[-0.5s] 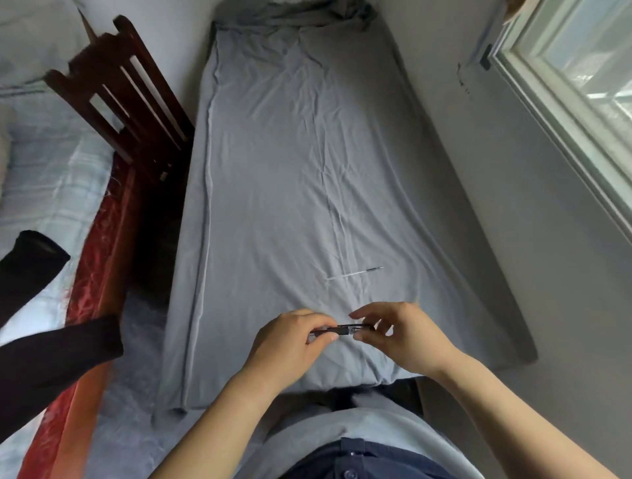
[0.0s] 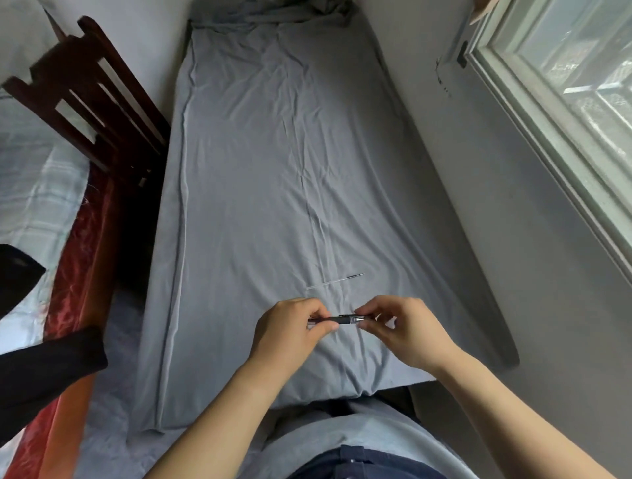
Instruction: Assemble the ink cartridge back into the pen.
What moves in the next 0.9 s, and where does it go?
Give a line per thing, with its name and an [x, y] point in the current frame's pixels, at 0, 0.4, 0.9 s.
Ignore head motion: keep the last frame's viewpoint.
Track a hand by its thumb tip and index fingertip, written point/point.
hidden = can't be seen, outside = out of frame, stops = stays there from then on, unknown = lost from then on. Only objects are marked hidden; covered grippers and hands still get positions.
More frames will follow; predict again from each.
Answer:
black pen: [343, 319] [358, 288] [353, 285]
left hand: [338, 323]/[327, 321] [344, 294]/[348, 288] [325, 293]/[328, 286]
right hand: [357, 323]/[356, 320] [374, 289]/[373, 287] [370, 283]/[368, 280]

